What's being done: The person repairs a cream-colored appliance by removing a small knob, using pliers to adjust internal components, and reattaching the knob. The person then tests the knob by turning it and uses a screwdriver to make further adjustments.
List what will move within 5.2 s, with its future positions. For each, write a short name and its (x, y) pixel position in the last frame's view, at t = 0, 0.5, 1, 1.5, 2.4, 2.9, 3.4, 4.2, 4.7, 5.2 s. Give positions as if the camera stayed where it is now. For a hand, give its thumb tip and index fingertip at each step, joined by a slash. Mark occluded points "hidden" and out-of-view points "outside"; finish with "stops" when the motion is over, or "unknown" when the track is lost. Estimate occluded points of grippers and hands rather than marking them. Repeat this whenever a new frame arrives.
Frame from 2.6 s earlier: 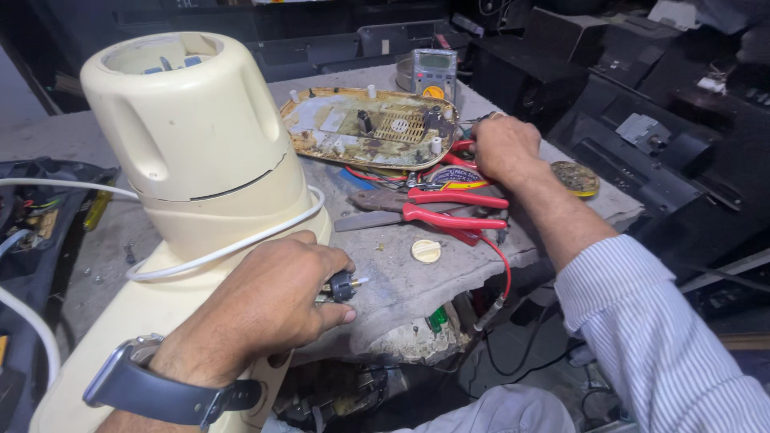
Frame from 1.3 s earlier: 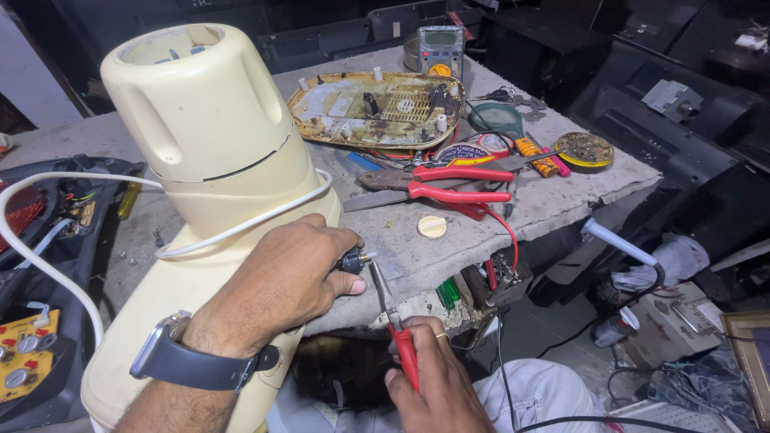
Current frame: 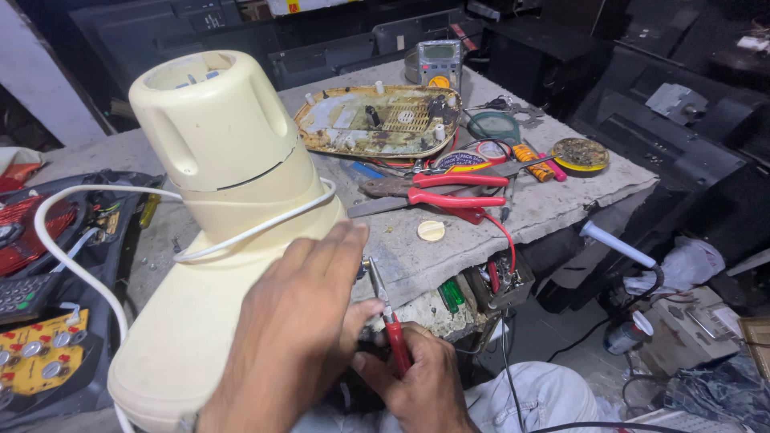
large red-handled combination pliers: (421, 190) (421, 190) (421, 190) (421, 190) (514, 131) (514, 151) stops
flat metal file: (448, 186) (448, 186) (448, 186) (448, 186) (446, 184) (405, 187) (405, 187) (405, 187) (431, 184) (414, 156)
black rotary switch with wires: (361, 267) (353, 265) (342, 265) (345, 266) (345, 268) (348, 263) stops
left hand: (370, 317)/(351, 251) (380, 328)/(405, 331) (397, 312)/(414, 334) (400, 312)/(410, 335) (405, 317)/(417, 330) (408, 315)/(428, 307) (408, 317)/(417, 320) (413, 352)/(410, 338) (413, 352)/(409, 340) (417, 348)/(414, 334)
right hand: (365, 361)/(388, 347) (390, 375)/(413, 319) (448, 261)/(461, 258) (446, 195)/(470, 176) (550, 140)/(556, 140) (394, 245)/(393, 229) (376, 265)/(371, 248) (439, 194)/(439, 180) (481, 183)/(475, 162) (466, 164)/(468, 151)

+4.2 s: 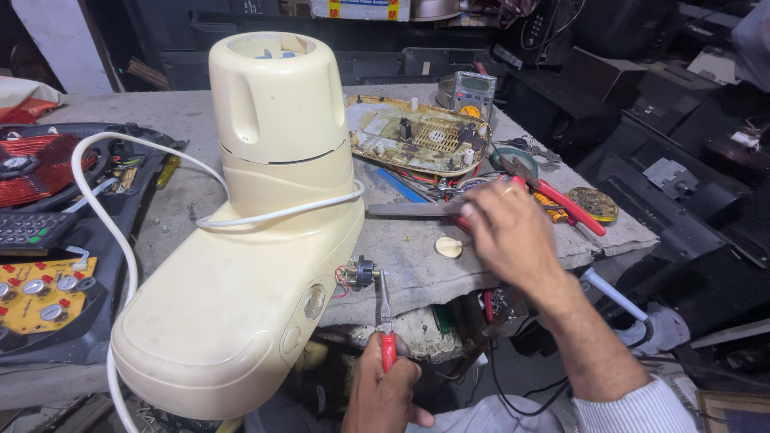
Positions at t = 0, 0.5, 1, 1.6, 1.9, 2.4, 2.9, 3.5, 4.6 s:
red-handled needle-nose pliers: (387, 337) (388, 334) (390, 333) (388, 332) (386, 333) (386, 322) (387, 330) (386, 328) (380, 322)
flat metal file: (443, 209) (469, 208) (471, 178) (421, 334) (422, 338) (413, 346) (411, 337) (402, 323) (398, 265)
left hand: (411, 367)/(407, 353) (411, 367)/(407, 354) (416, 364)/(412, 350) (409, 365)/(405, 351) (404, 348)/(403, 354) (387, 331)/(402, 355) (395, 342)/(403, 351) (402, 360)/(397, 328) (387, 332)/(395, 351)
right hand: (465, 218)/(467, 206) (500, 217)/(498, 196) (495, 196)/(499, 184) (435, 396)/(446, 344) (446, 402)/(449, 357) (429, 408)/(435, 363) (435, 409)/(443, 368) (433, 381)/(440, 338) (434, 328)/(450, 281)

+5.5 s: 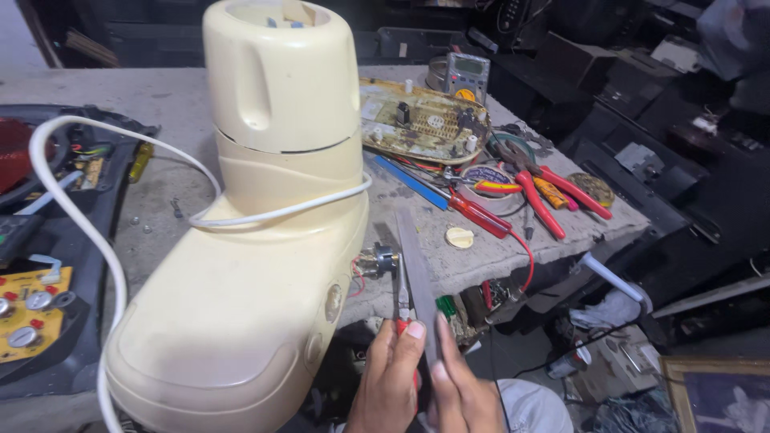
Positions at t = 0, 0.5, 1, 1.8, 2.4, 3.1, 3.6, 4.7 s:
red-handled needle-nose pliers: (403, 320) (404, 318) (398, 315) (395, 318) (372, 314) (371, 309) (386, 318) (394, 337)
flat metal file: (422, 301) (418, 267) (411, 234) (449, 301) (460, 287) (455, 282) (466, 270) (477, 341)
left hand: (412, 329)/(424, 333) (415, 324)/(426, 332) (408, 325)/(417, 342) (396, 313)/(414, 338) (360, 308)/(404, 344) (358, 304)/(403, 337) (374, 313)/(409, 340) (411, 346)/(408, 359)
right hand: (439, 360)/(442, 311) (435, 331)/(436, 283) (430, 285)/(431, 242) (452, 360)/(462, 312) (483, 337)/(486, 315) (483, 332)/(479, 315) (497, 326)/(486, 310) (528, 385)/(486, 338)

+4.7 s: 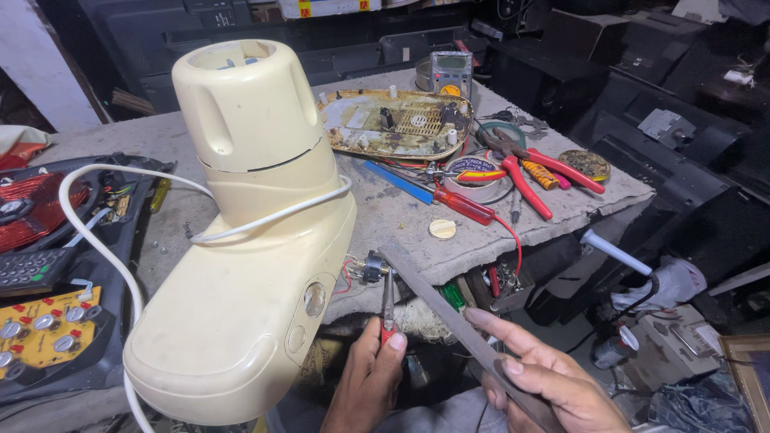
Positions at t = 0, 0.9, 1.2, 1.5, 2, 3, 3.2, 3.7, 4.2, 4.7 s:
red-handled needle-nose pliers: (387, 330) (393, 330) (421, 360) (426, 334) (454, 278) (512, 161) stops
flat metal file: (461, 326) (534, 189) (508, 161) (537, 199) stops
small round cream knob: (443, 229) (443, 229) (443, 229) (443, 229) (443, 229) (443, 229) (443, 225) (411, 232) (406, 235) (414, 230)
black rotary switch with wires: (372, 267) (370, 264) (374, 262) (374, 262) (373, 261) (372, 259) (371, 254) (365, 250) hidden hidden
left hand: (399, 336)/(400, 349) (419, 384)/(419, 323) (431, 416)/(435, 333) (445, 382)/(390, 305) (382, 308)/(391, 240) (374, 282)/(366, 255) (370, 274)/(362, 251) (359, 279)/(345, 251) (361, 267)/(357, 242) (367, 266)/(367, 259)
right hand: (507, 364)/(473, 323) (525, 203)/(537, 171) (510, 164)/(517, 149) (467, 284)/(447, 273) (491, 171)/(505, 157) (414, 241)/(425, 246) (441, 224)/(448, 217) (420, 228)/(411, 231) (402, 235)/(395, 229) (403, 233)/(396, 225)

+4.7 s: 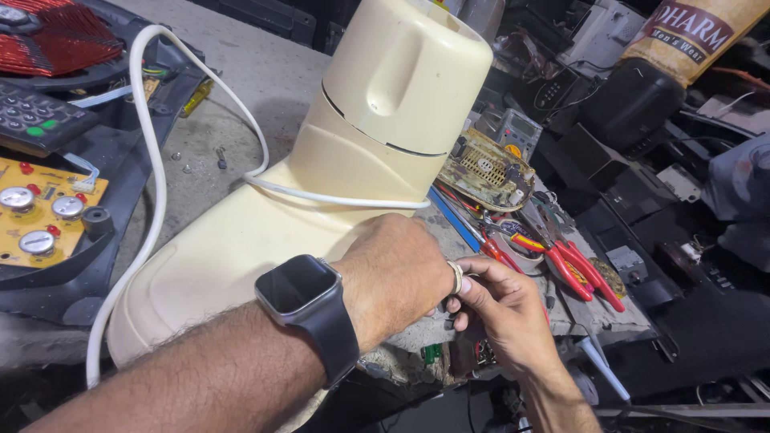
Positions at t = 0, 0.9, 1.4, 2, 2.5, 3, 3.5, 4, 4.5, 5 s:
small round cream knob: (455, 278) (458, 282) (459, 278) hidden hidden hidden hidden (453, 294) (455, 286) (453, 277)
left hand: (417, 303)/(418, 295) (424, 313)/(415, 287) (419, 303)/(417, 282) (419, 316)/(421, 293) (423, 293)/(428, 290) (437, 291)/(449, 295) (424, 307)/(429, 288) (420, 297)/(424, 284) (421, 307)/(422, 281) (423, 309)/(412, 283)
right hand: (459, 282)/(448, 268) (460, 284)/(455, 267) (466, 274)/(462, 294) (457, 290)/(457, 271) (453, 287)/(452, 272) (455, 282)/(451, 282) (453, 281)/(457, 267) (464, 273)/(459, 279) (465, 274)/(458, 283) (457, 288)/(454, 276)

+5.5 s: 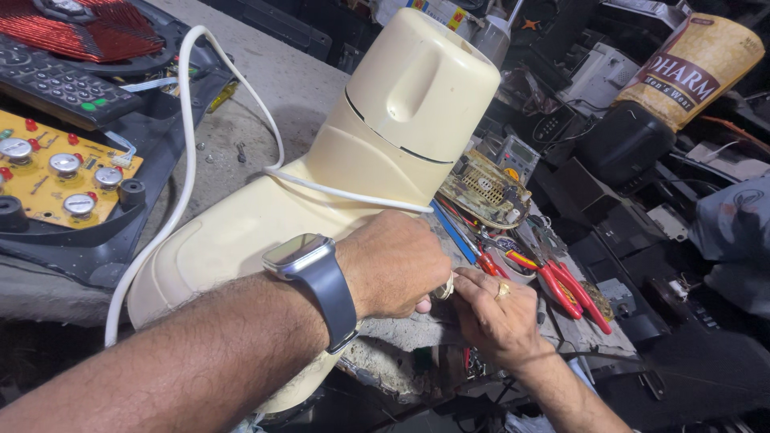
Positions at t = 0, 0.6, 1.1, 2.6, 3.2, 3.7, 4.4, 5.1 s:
small round cream knob: (446, 286) (450, 287) (448, 287) (445, 288) (481, 277) (492, 280) stops
left hand: (418, 312)/(409, 284) (418, 311)/(412, 281) (420, 309)/(414, 284) (415, 308)/(410, 280) (425, 327)/(421, 283) (431, 331)/(430, 286) (427, 334)/(441, 290) (413, 340)/(429, 297)
right hand: (456, 290)/(456, 279) (461, 289)/(457, 278) (451, 292)/(449, 278) (447, 285)/(444, 289) (484, 280)/(494, 273) (449, 308)/(454, 298) (445, 301)/(438, 310) (437, 316)/(437, 317)

